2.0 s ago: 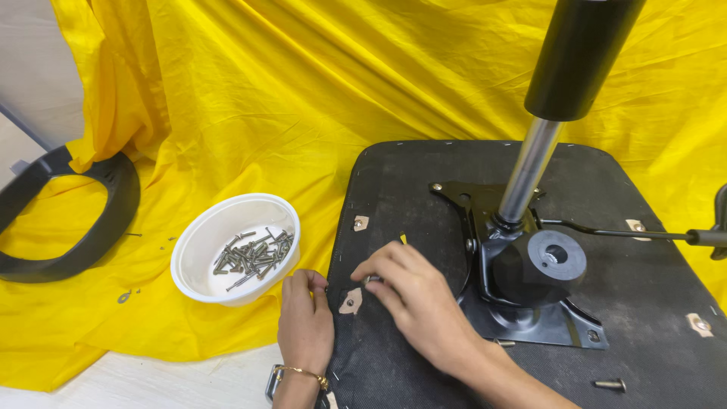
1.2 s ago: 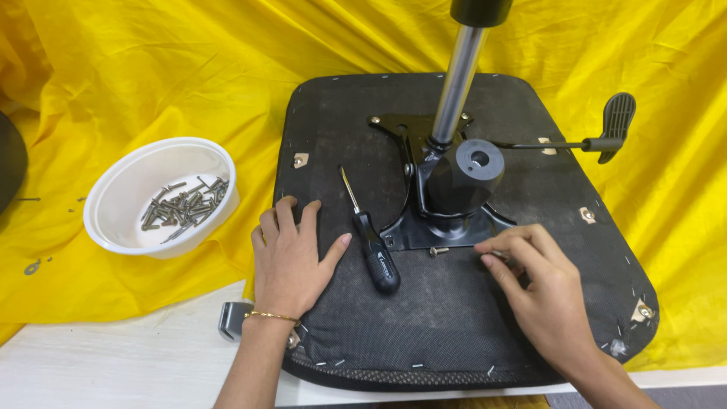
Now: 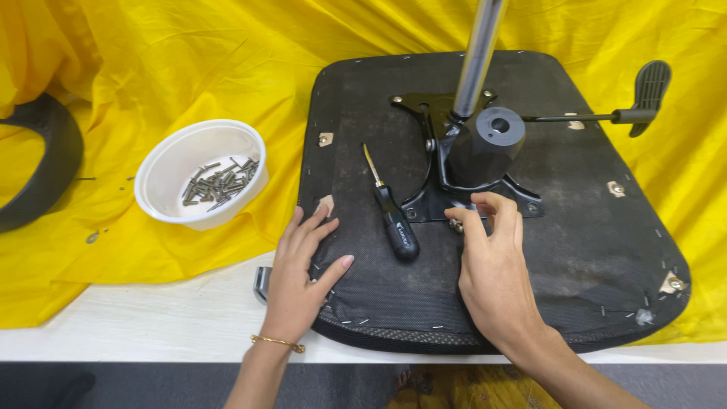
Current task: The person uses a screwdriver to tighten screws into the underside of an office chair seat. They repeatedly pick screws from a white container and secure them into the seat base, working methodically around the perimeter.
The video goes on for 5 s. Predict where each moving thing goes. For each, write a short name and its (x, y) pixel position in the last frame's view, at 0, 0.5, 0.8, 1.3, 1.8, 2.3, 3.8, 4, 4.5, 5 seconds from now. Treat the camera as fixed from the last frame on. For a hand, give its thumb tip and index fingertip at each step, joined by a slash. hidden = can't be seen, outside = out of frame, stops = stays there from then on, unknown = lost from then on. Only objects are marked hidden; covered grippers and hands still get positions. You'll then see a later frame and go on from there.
black-handled screwdriver: (391, 210) (391, 210) (391, 210) (391, 210) (371, 196) (362, 216) (377, 229) (387, 230) (348, 256) (271, 246)
left hand: (351, 262)/(337, 225) (306, 260)/(326, 238) (301, 267)/(323, 239) (302, 267)/(324, 239) (302, 267)/(324, 239) (309, 267)/(323, 239) (298, 276)/(318, 240) (300, 279)/(319, 240) (299, 260)/(320, 244) (297, 260)/(303, 235)
right hand: (476, 250)/(455, 214) (365, 247)/(359, 223) (371, 244)/(365, 228) (373, 237)/(365, 227) (383, 242)/(368, 232) (385, 252)/(374, 241) (394, 215)/(403, 176) (405, 210)/(416, 173) (348, 239)/(359, 188) (244, 220)/(261, 152)

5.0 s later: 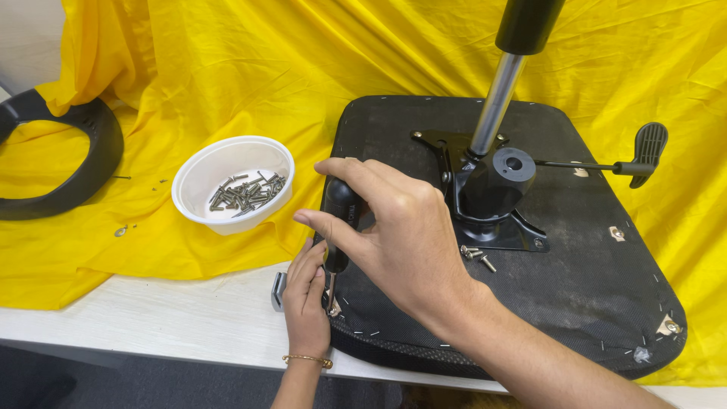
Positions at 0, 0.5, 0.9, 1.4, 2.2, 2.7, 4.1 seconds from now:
black-handled screwdriver: (337, 236) (319, 229) (324, 218) (343, 218) (342, 235) (310, 272) (302, 254)
left hand: (319, 267)/(326, 245) (320, 277)/(322, 247) (323, 273)/(330, 258) (320, 275)/(321, 251) (323, 273)/(319, 246) (324, 282)/(325, 255) (325, 286)/(330, 266)
right hand: (303, 218)/(323, 163) (284, 205)/(291, 174) (288, 213)/(285, 193) (316, 201)/(309, 198) (319, 213)/(320, 216) (273, 235)/(284, 261) (269, 210)/(272, 235)

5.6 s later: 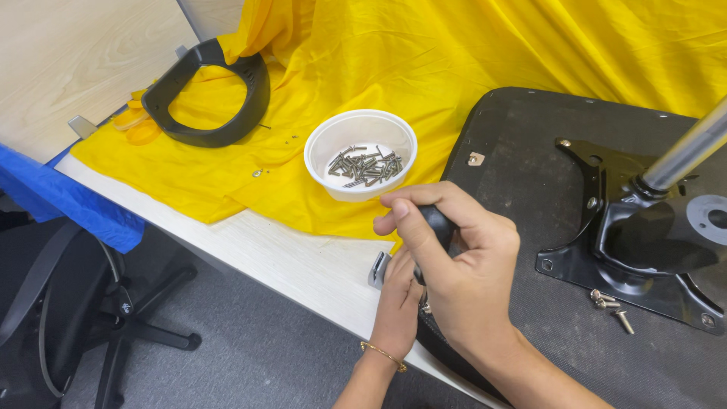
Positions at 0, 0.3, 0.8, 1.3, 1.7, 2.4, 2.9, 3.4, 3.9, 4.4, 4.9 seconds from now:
black-handled screwdriver: (429, 244) (423, 248) (424, 246) (418, 249) (431, 263) (457, 241) (453, 258) (429, 264) (424, 244) (443, 268) (417, 266)
left hand: (424, 276)/(429, 244) (417, 285)/(426, 263) (418, 288)/(430, 263) (418, 284)/(427, 265) (406, 285)/(415, 268) (408, 282)/(414, 253) (403, 283)/(411, 259) (394, 282)/(403, 260) (399, 272)/(409, 263) (388, 262)/(400, 274) (404, 265)/(391, 244)
right hand: (401, 208)/(394, 204) (397, 217)/(391, 235) (398, 212)/(399, 232) (392, 228)/(395, 249) (417, 228)/(414, 253) (440, 200)/(427, 229) (445, 212)/(436, 246) (399, 234)/(418, 279) (407, 204)/(388, 234) (436, 220)/(424, 263) (402, 218)/(399, 260)

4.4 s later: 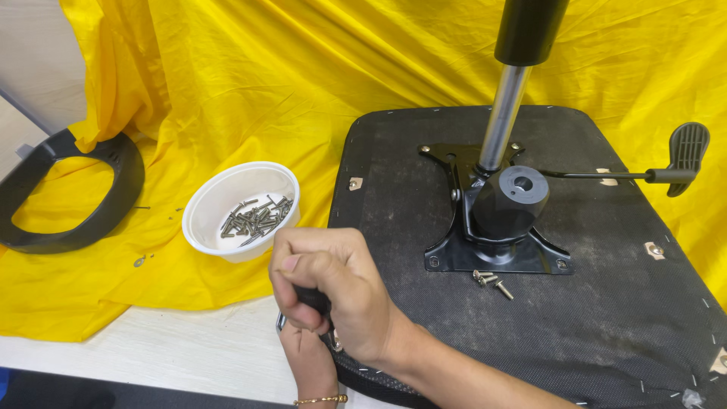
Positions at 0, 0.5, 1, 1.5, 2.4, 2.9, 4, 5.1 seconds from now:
black-handled screwdriver: (315, 300) (292, 306) (298, 284) (290, 291) (326, 282) (338, 277) (313, 271) (338, 270)
left hand: (308, 299)/(325, 307) (320, 298)/(306, 281) (325, 299)/(328, 291) (321, 307)/(330, 295) (311, 305)/(324, 299) (308, 304)/(324, 301) (306, 304)/(314, 284) (301, 308)/(317, 306)
right hand: (296, 259)/(297, 301) (265, 266)/(275, 305) (255, 264)/(266, 307) (268, 257)/(277, 291) (327, 214)/(315, 248) (344, 209)/(333, 245) (284, 214)/(287, 259) (326, 208)/(328, 256)

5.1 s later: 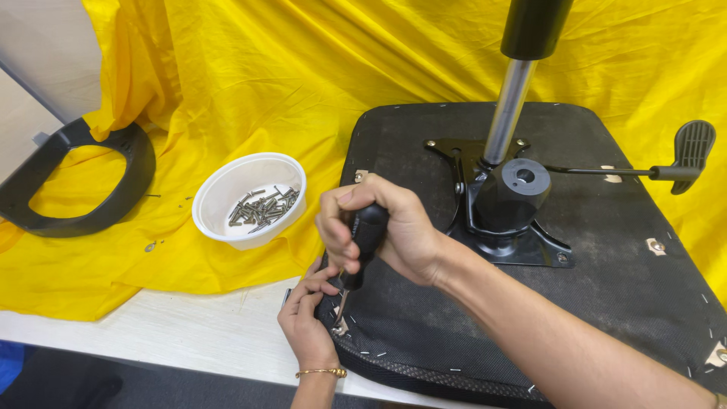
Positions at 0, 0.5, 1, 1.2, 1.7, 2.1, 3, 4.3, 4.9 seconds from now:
black-handled screwdriver: (359, 252) (404, 268) (451, 256) stops
left hand: (316, 296)/(331, 294) (354, 317)/(347, 277) (359, 317)/(352, 286) (354, 317)/(352, 287) (357, 331)/(346, 292) (356, 320)/(348, 314) (350, 325)/(349, 319) (347, 311)/(334, 327) (343, 312)/(321, 292)
right hand: (350, 194)/(351, 239) (391, 280)/(398, 274) (409, 319)/(421, 319) (406, 317)/(421, 318) (407, 316)/(419, 318) (408, 315)/(422, 317) (406, 317)/(419, 319) (406, 320)/(419, 321) (409, 322)/(421, 326)

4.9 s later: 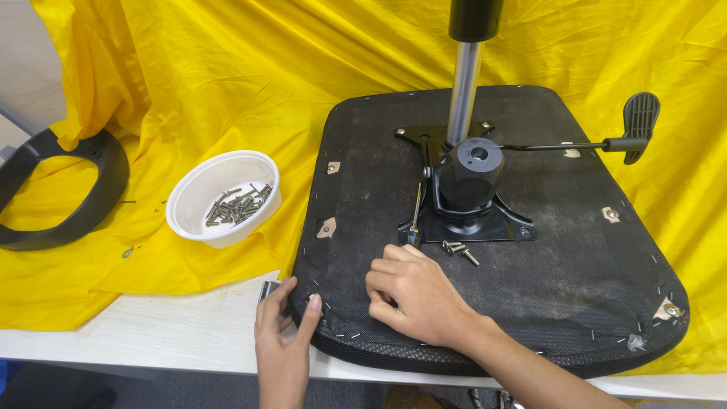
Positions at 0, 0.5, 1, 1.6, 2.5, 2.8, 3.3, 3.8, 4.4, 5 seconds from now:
left hand: (315, 299)/(293, 283) (326, 297)/(293, 288) (320, 287)/(298, 282) (334, 297)/(297, 281) (320, 316)/(308, 286) (328, 311)/(301, 279) (326, 286)/(299, 271) (313, 306)/(304, 283) (323, 318)/(302, 288) (321, 291)/(295, 297)

